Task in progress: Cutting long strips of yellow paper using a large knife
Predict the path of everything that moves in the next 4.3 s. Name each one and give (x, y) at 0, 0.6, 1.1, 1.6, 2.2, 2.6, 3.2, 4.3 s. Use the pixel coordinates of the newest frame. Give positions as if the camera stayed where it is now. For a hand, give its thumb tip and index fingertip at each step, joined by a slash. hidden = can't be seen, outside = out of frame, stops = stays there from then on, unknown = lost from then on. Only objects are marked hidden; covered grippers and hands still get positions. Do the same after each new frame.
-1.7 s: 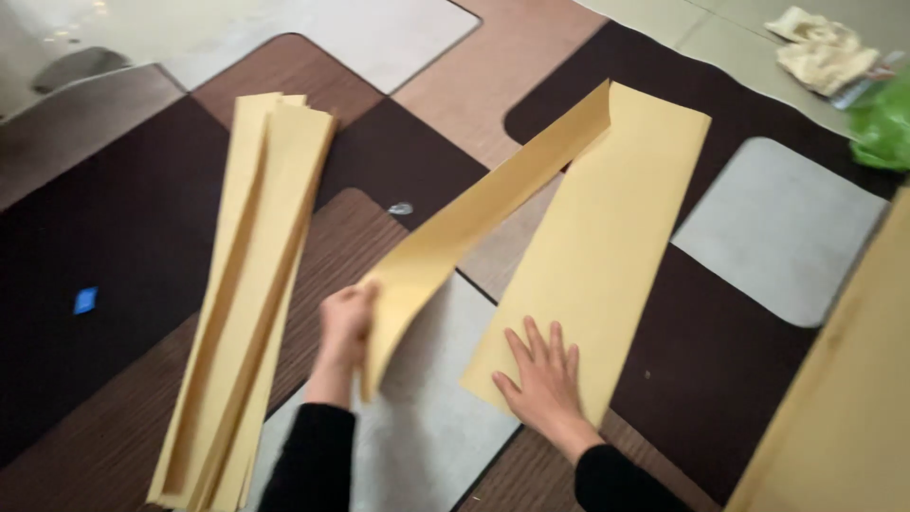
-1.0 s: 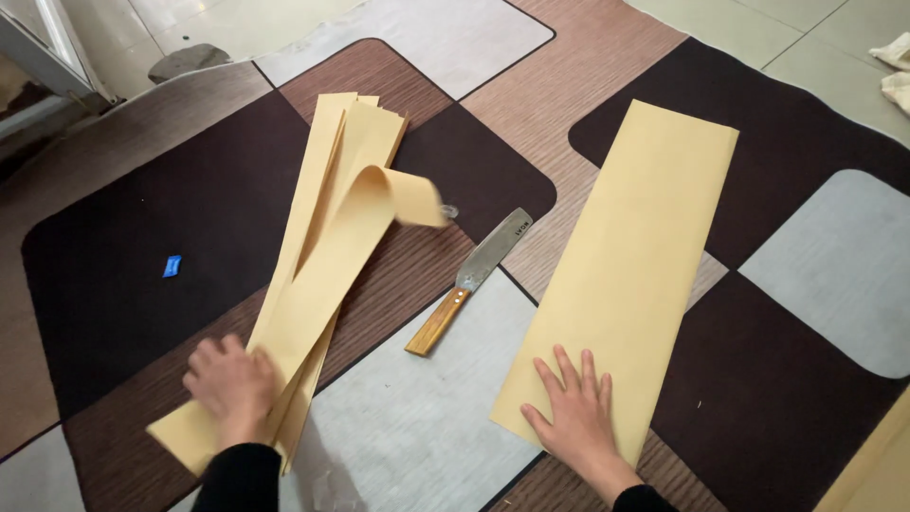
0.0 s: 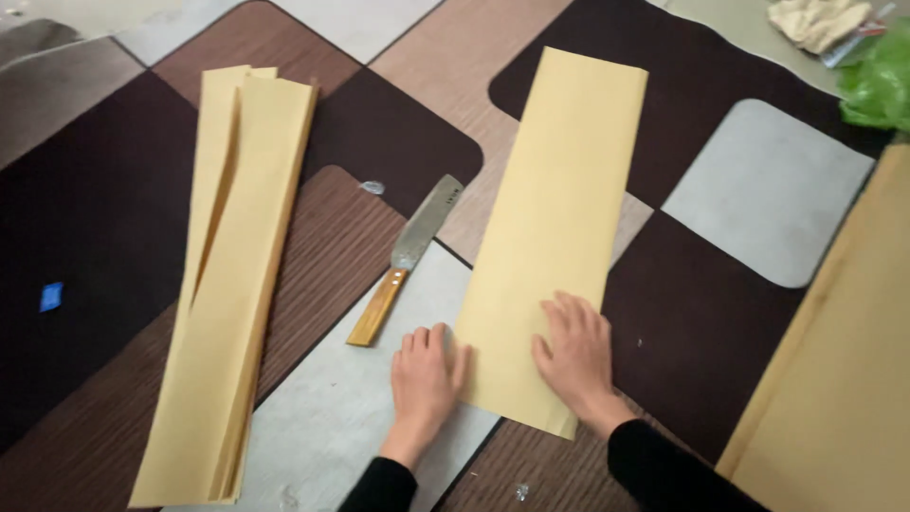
folded yellow paper strip: (557, 228) (561, 235) (582, 250) (579, 270) (580, 272) (579, 271) (579, 270) (619, 247)
left hand: (463, 345)/(442, 329) (491, 380)/(498, 339) (521, 374)/(520, 340) (489, 398)/(501, 352) (490, 398)/(501, 353) (490, 401)/(501, 354) (491, 402)/(501, 356) (491, 404)/(496, 364)
right hand: (533, 340)/(541, 306) (523, 329)/(531, 316) (544, 326)/(550, 337) (546, 331)/(553, 343) (546, 332)/(555, 344) (543, 333)/(556, 346) (545, 332)/(557, 346) (478, 370)/(482, 331)

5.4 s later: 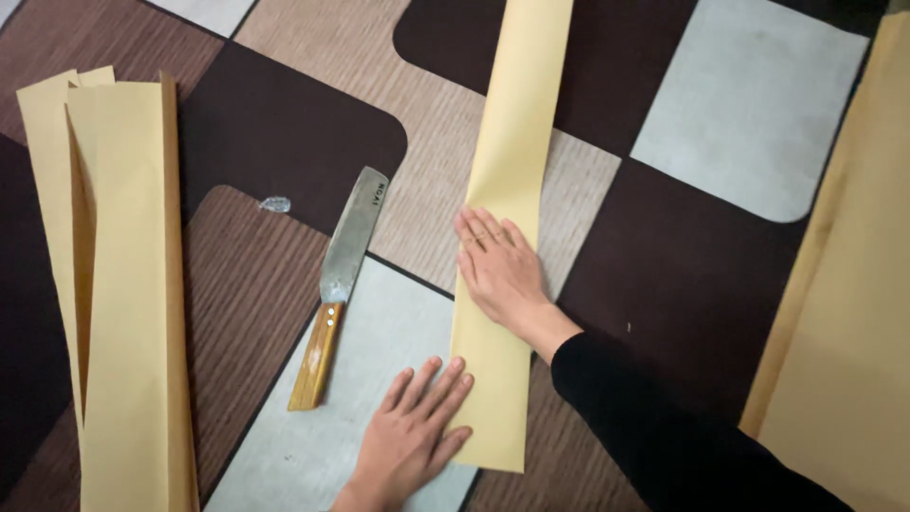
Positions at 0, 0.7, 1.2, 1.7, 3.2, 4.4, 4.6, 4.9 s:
folded yellow paper strip: (505, 213) (509, 215) (516, 221) (503, 206) (507, 186) (500, 204) stops
large knife with wooden handle: (338, 287) (338, 287) (338, 287) (338, 287) (337, 278) (445, 511) (444, 509) (437, 480)
right hand: (459, 252)/(457, 215) (467, 81)/(473, 48) (471, 20)/outside (460, 242)/(473, 192) (483, 242)/(490, 213) (483, 245)/(492, 229) (483, 244)/(491, 230) (487, 251)/(492, 231)

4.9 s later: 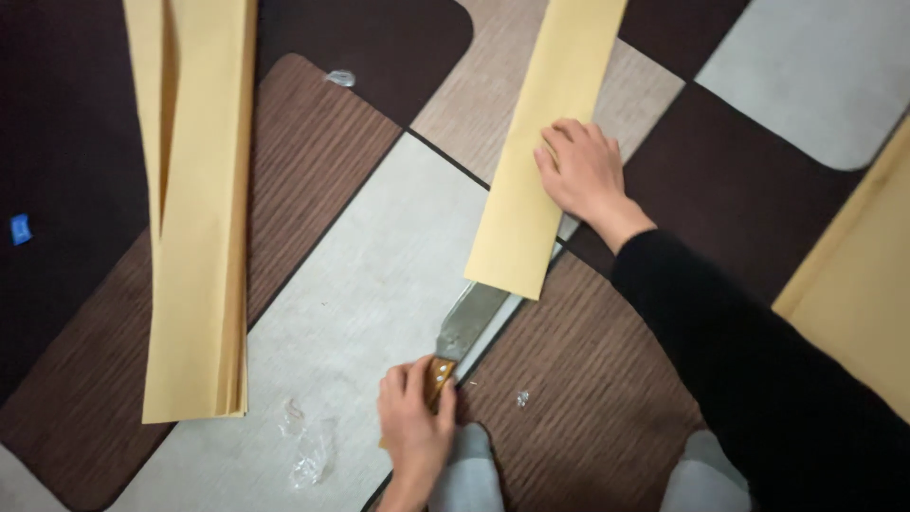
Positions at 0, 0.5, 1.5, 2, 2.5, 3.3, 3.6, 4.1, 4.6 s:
folded yellow paper strip: (559, 100) (556, 109) (551, 112) (552, 111) (558, 113) (565, 76) (568, 73) (568, 91) (564, 95)
large knife with wooden handle: (456, 341) (466, 302) (445, 329) (440, 321) (443, 268) (464, 169) (464, 169) (480, 157) (480, 154)
left hand: (450, 383)/(434, 357) (469, 339)/(451, 313) (442, 372)/(425, 345) (436, 363)/(421, 335) (436, 309)/(424, 280) (504, 232)/(502, 220) (503, 225)/(500, 218) (471, 191)/(459, 171) (469, 185)/(455, 165)
right hand: (537, 150)/(544, 135) (517, 177)/(538, 147) (518, 184)/(540, 144) (517, 186)/(542, 144) (515, 188)/(547, 139) (524, 163)/(553, 147) (555, 40)/outside (557, 34)/outside (556, 32)/outside

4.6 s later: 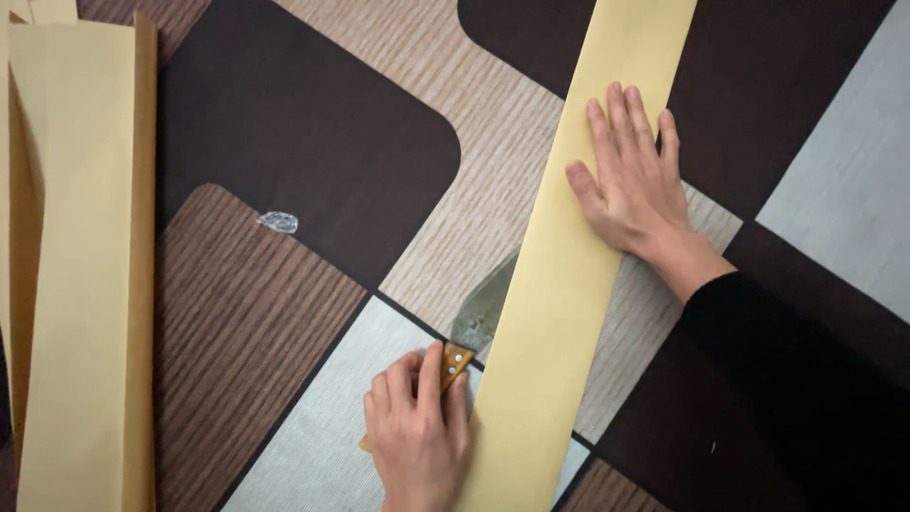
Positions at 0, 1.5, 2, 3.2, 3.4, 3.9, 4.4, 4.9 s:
folded yellow paper strip: (580, 235) (581, 233) (581, 234) (574, 258) (577, 261) (286, 204) (64, 365) (53, 393)
large knife with wooden handle: (473, 334) (550, 6) (369, 212) (322, 322) stops
left hand: (459, 373)/(439, 343) (539, 56)/(520, 27) (363, 262)/(332, 234) (510, 354)/(478, 337) (501, 346)/(468, 316) (191, 334)/(198, 329) outside (60, 472)/(33, 441)
right hand: (569, 162)/(593, 97) (545, 183)/(588, 104) (588, 166)/(609, 115) (580, 400)/(584, 376) (573, 395)/(573, 365) (574, 380)/(567, 351) (537, 390)/(535, 361) (533, 401)/(547, 347)

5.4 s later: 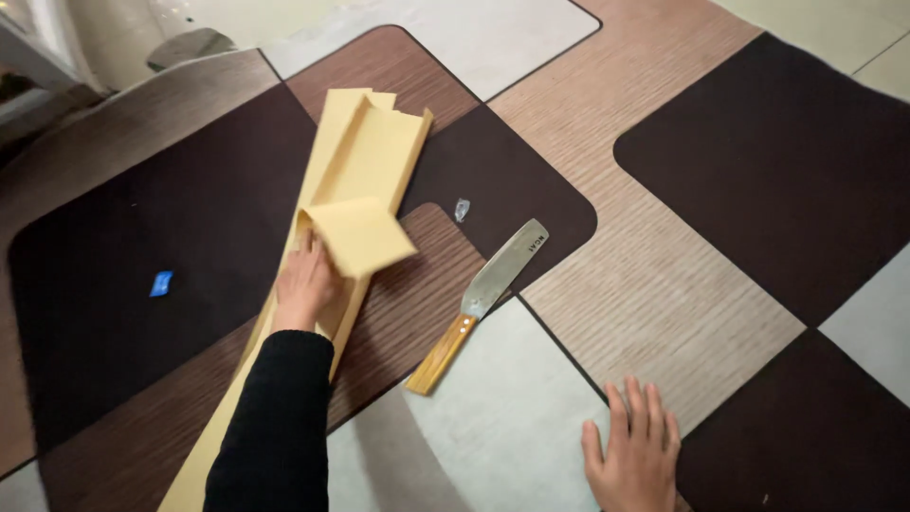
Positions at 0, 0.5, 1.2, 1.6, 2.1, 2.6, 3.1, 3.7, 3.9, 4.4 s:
folded yellow paper strip: (301, 292) (322, 269) (372, 263) stops
left hand: (348, 274)/(319, 229) (341, 250)/(343, 213) (581, 303)/(603, 273) (643, 371)/(654, 351) (689, 414)/(690, 397) (755, 443)/(716, 421) (658, 385)/(637, 388) (613, 370)/(585, 367) (631, 312)/(602, 317) (606, 295)/(592, 304)
right hand: (588, 423)/(612, 387) (586, 426)/(609, 387) outside outside outside outside/(814, 498) outside/(869, 487) (820, 410)/(840, 379) (820, 382)/(825, 352) (802, 382)/(817, 350)

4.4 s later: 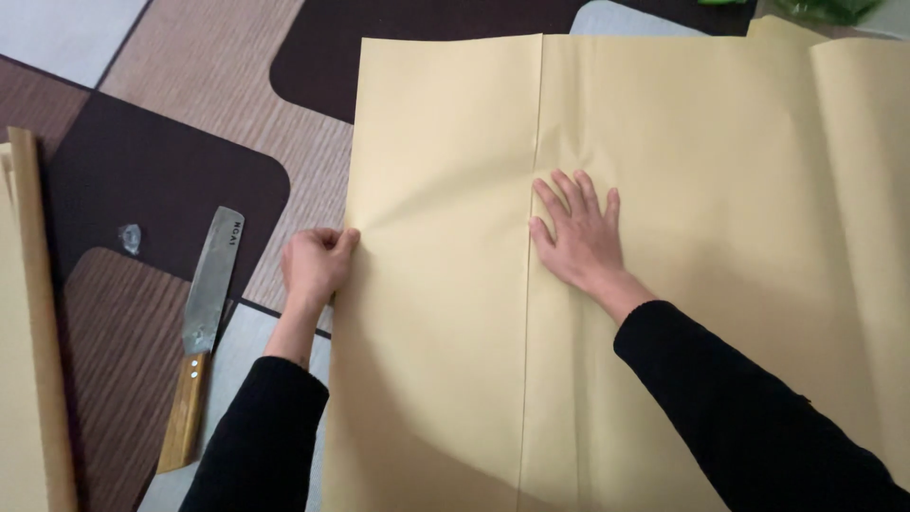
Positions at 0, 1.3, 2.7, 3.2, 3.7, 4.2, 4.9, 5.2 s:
large yellow paper sheet: (640, 284) outside (636, 475) (704, 396) outside outside outside outside
left hand: (355, 232)/(350, 247) (320, 503)/(302, 457) (363, 499)/(321, 448) (376, 474)/(352, 416) outside/(346, 450) (386, 509)/(374, 453) (355, 506)/(362, 456) (370, 504)/(373, 452)
right hand: (533, 222)/(535, 186) (365, 386)/(364, 352) (657, 254)/(687, 230) (816, 363)/(859, 345) (371, 380)/(376, 320) (399, 360)/(402, 316) (387, 401)/(381, 358) (385, 411)/(375, 345)

